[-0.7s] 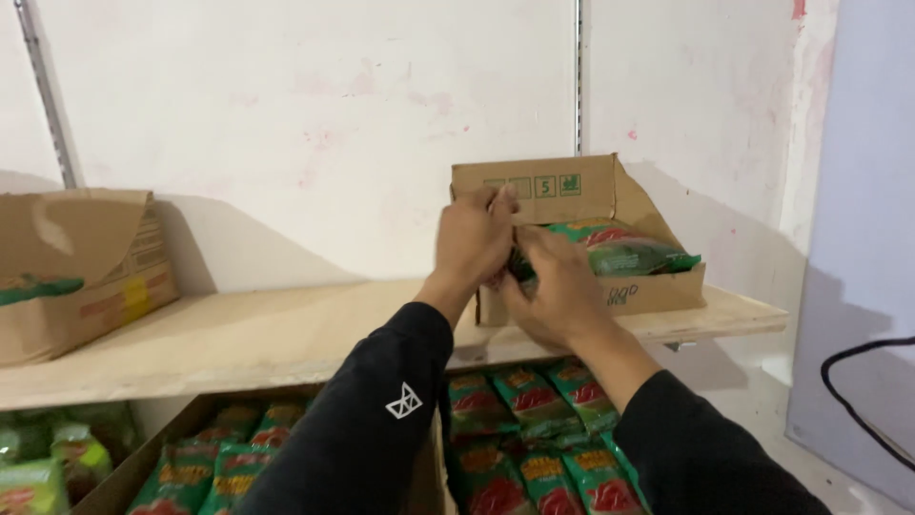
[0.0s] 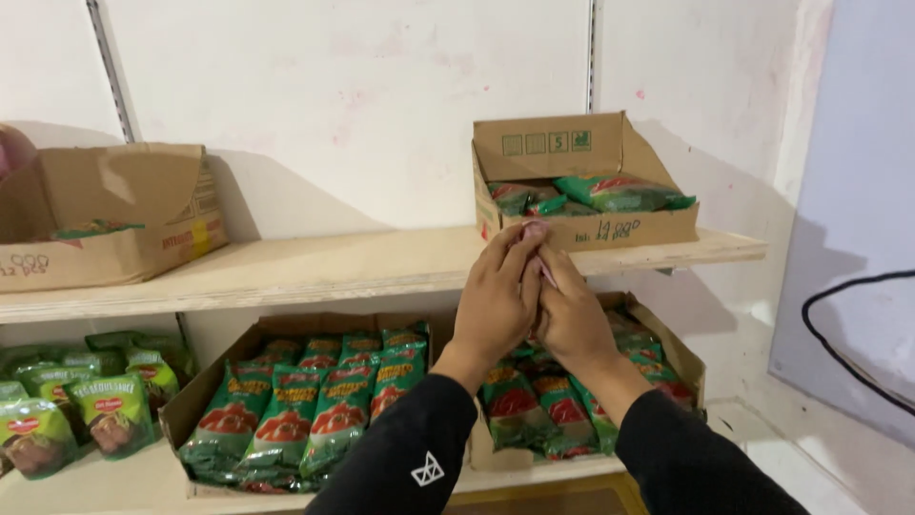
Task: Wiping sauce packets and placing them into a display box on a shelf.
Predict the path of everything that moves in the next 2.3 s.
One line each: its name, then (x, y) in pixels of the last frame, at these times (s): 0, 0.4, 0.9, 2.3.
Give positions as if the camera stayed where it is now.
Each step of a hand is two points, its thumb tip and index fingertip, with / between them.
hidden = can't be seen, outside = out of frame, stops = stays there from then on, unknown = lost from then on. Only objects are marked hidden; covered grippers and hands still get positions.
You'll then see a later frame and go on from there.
pink wiping cloth: (538, 237) (535, 316) hidden outside
left hand: (537, 261)/(544, 230) (527, 343)/(530, 307) (520, 477)/(524, 461) outside
right hand: (530, 290)/(522, 264) (527, 362)/(516, 328) (528, 494)/(518, 481) outside

